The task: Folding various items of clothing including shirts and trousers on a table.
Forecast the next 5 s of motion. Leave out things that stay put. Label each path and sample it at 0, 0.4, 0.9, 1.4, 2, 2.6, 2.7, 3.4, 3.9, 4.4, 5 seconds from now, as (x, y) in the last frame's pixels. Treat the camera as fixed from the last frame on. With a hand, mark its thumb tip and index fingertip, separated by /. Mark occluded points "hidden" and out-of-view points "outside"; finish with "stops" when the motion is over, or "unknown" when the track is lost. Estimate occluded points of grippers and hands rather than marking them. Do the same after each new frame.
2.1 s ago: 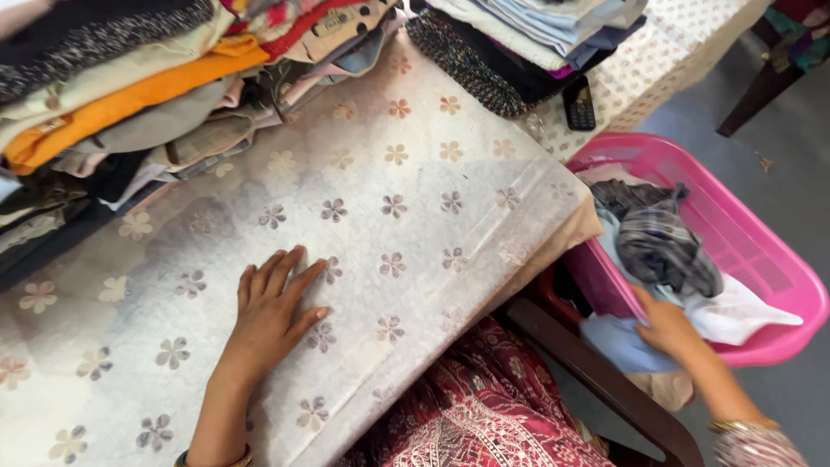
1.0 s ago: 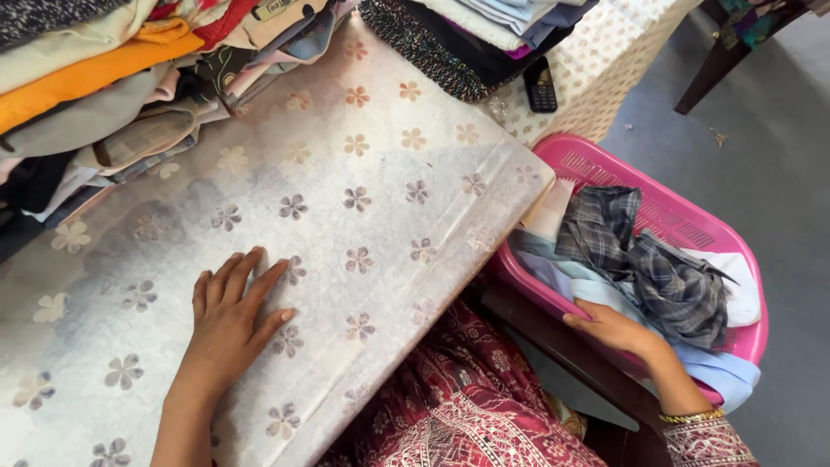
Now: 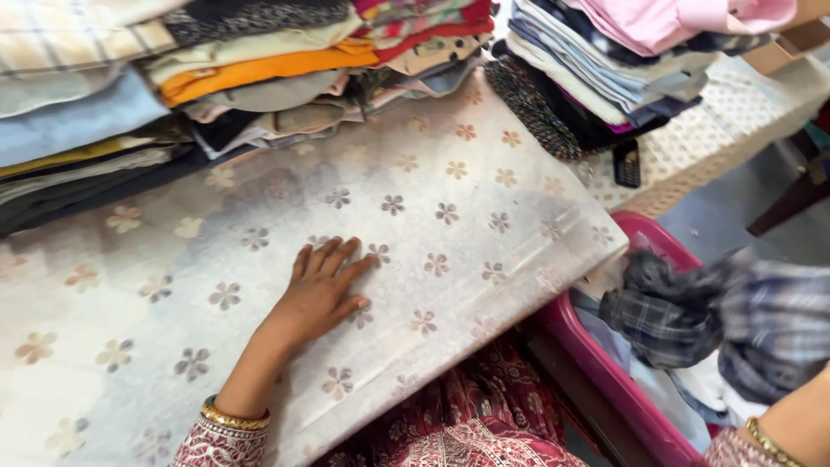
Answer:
grey and navy plaid shirt: (557, 261) (430, 206) (316, 267) (314, 289) (304, 254) (297, 296) (296, 296) (286, 257) (269, 295) (278, 303) (271, 264)
left hand: (366, 302)/(371, 259) (175, 252)/(206, 224) (82, 277)/(54, 268) outside outside (166, 293)/(90, 241) (164, 292)/(86, 244) (79, 279)/(49, 261) (153, 368)/(208, 305) (45, 420)/(60, 409) (68, 379)/(39, 340)

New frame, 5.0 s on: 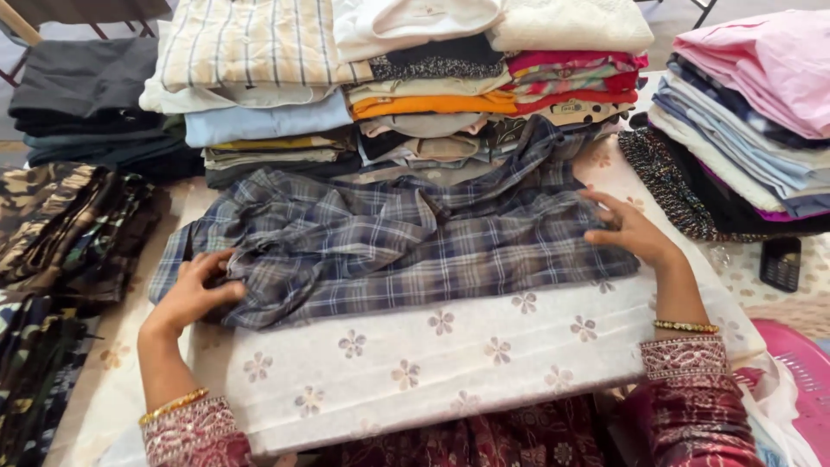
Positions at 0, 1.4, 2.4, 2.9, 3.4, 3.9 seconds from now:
grey and navy plaid shirt: (402, 244) (407, 245) (396, 269) (393, 269) (400, 261) (392, 260)
left hand: (241, 285)/(232, 253) (154, 298)/(158, 300) (320, 240)/(306, 203) (321, 202)/(309, 185) (335, 209)/(332, 199) (340, 212)/(324, 179)
right hand: (585, 239)/(581, 194) (637, 246)/(632, 229) (553, 203)/(557, 183) (569, 177)/(579, 175) (551, 184)/(562, 180) (536, 210)/(548, 200)

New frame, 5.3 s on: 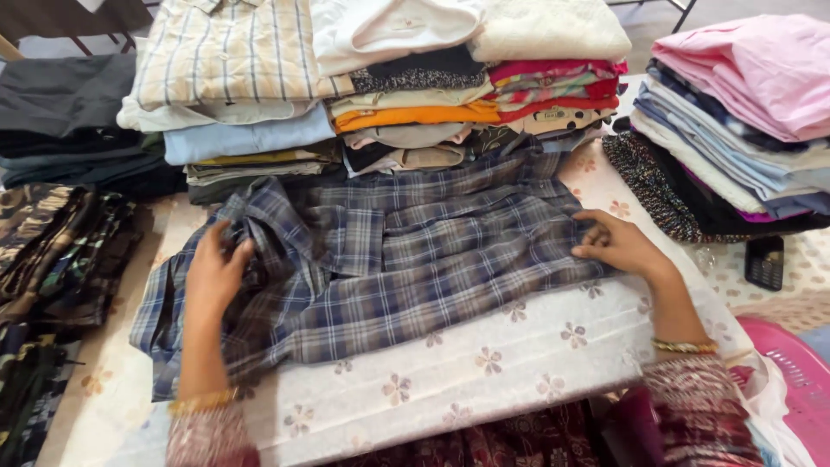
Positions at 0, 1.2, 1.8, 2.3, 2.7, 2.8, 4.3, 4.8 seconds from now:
grey and navy plaid shirt: (376, 266) (385, 279) (387, 260) (377, 264) (405, 258) (404, 256) (399, 262) (386, 264)
left hand: (249, 247)/(223, 224) (261, 308)/(222, 269) (324, 290)/(335, 266) (256, 342)/(248, 298) (277, 271)/(302, 247) (294, 263)/(315, 245) (242, 299)/(233, 288) (237, 301)/(228, 293)
right hand: (573, 253)/(576, 223) (558, 259)/(556, 239) (497, 285)/(490, 246) (573, 273)/(570, 234) (484, 260)/(472, 234) (451, 265)/(438, 243) (518, 207)/(518, 190) (550, 202)/(546, 184)

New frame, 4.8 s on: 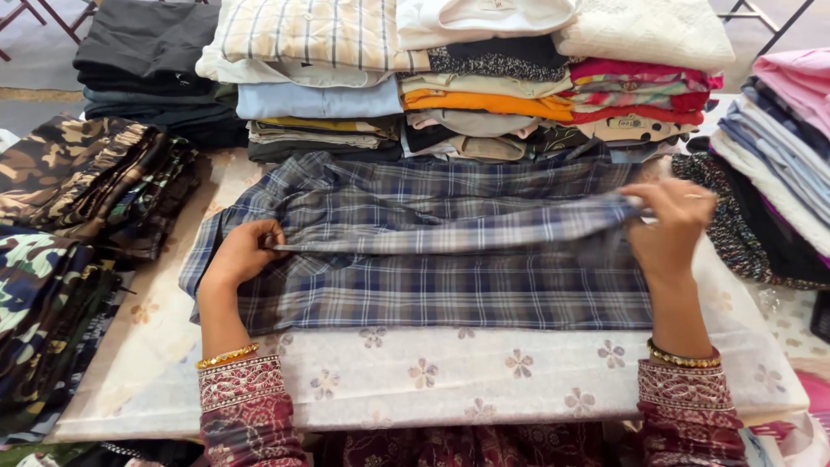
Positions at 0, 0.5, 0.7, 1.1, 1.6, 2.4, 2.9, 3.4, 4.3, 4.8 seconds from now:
grey and navy plaid shirt: (434, 246) (427, 255) (434, 255) (434, 253) (430, 246) (438, 289) (433, 290) (433, 286) (439, 282) (437, 279)
left hand: (284, 256)/(277, 247) (271, 284)/(270, 262) (242, 290)/(247, 276) (240, 309)/(228, 282) (234, 314)/(249, 290) (394, 324)/(401, 284) (335, 298)/(332, 257) (369, 182)/(367, 181) (366, 188)/(371, 157) (351, 187)/(337, 157)
right hand: (617, 212)/(618, 192) (647, 301)/(633, 288) (649, 315)/(636, 300) (632, 340)/(635, 297) (675, 306)/(651, 287) (534, 349)/(516, 304) (600, 280)/(594, 245) (577, 200)/(570, 175) (567, 191)/(560, 167) (569, 183)/(570, 175)

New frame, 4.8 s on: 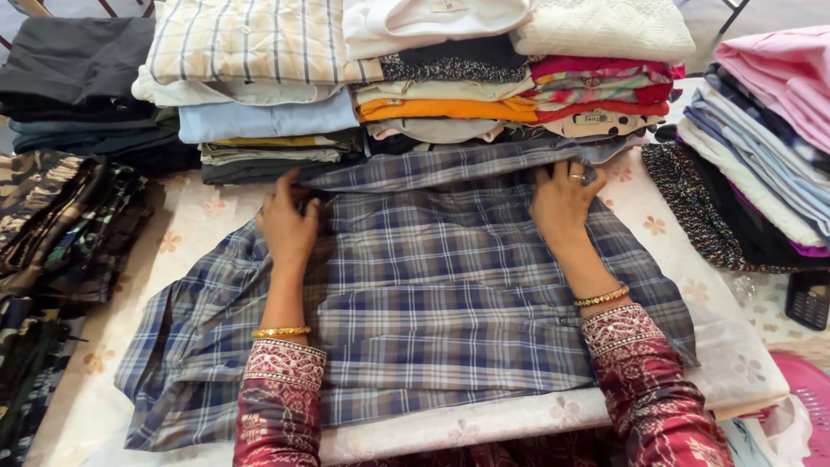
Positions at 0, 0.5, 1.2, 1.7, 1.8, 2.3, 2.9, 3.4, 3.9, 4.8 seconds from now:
grey and navy plaid shirt: (415, 292) (416, 295) (414, 290) (405, 284) (400, 282) (408, 323) (418, 329) (439, 303) (427, 273) (413, 276)
left hand: (317, 203)/(298, 174) (283, 219)/(252, 194) (250, 193)/(248, 191) (252, 196)/(244, 194) (252, 195)/(245, 193) (235, 248)/(234, 245) (233, 292)/(266, 266) (209, 269)/(194, 250) (183, 232)/(193, 221) (193, 234)/(207, 230)
right hand: (541, 182)/(541, 174) (509, 196)/(518, 175) (531, 182)/(531, 177) (546, 184)/(547, 177) (557, 174)/(557, 171) (639, 244)/(629, 241) (569, 258)/(564, 235) (599, 217)/(611, 205) (599, 195)/(610, 177) (539, 251)/(527, 214)

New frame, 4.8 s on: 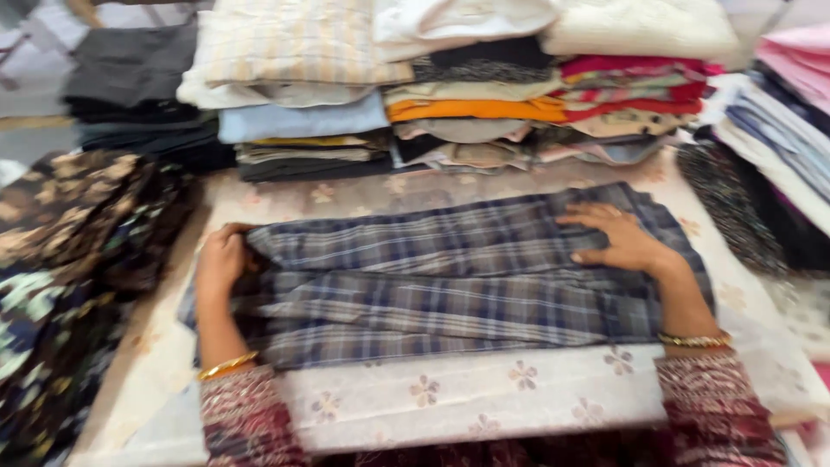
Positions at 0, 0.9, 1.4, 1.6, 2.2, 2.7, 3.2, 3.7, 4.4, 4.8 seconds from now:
grey and navy plaid shirt: (447, 279) (427, 273) (433, 277) (449, 281) (452, 288) (435, 281) (424, 287) stops
left hand: (238, 234)/(251, 230) (267, 224)/(260, 211) (256, 214)/(259, 225) (258, 233)/(261, 218) (275, 243)/(254, 216) (334, 277)/(373, 247) (323, 254)/(352, 230) (320, 281)/(355, 262) (336, 249)/(333, 220) (336, 253)/(325, 215)
right hand: (577, 256)/(565, 219) (668, 185)/(689, 154) (672, 213)/(680, 196) (630, 203)/(649, 178) (639, 210)/(650, 183) (619, 260)/(598, 237) (643, 230)/(641, 219) (662, 254)/(642, 244) (642, 299)/(661, 276) (659, 216)/(681, 192)

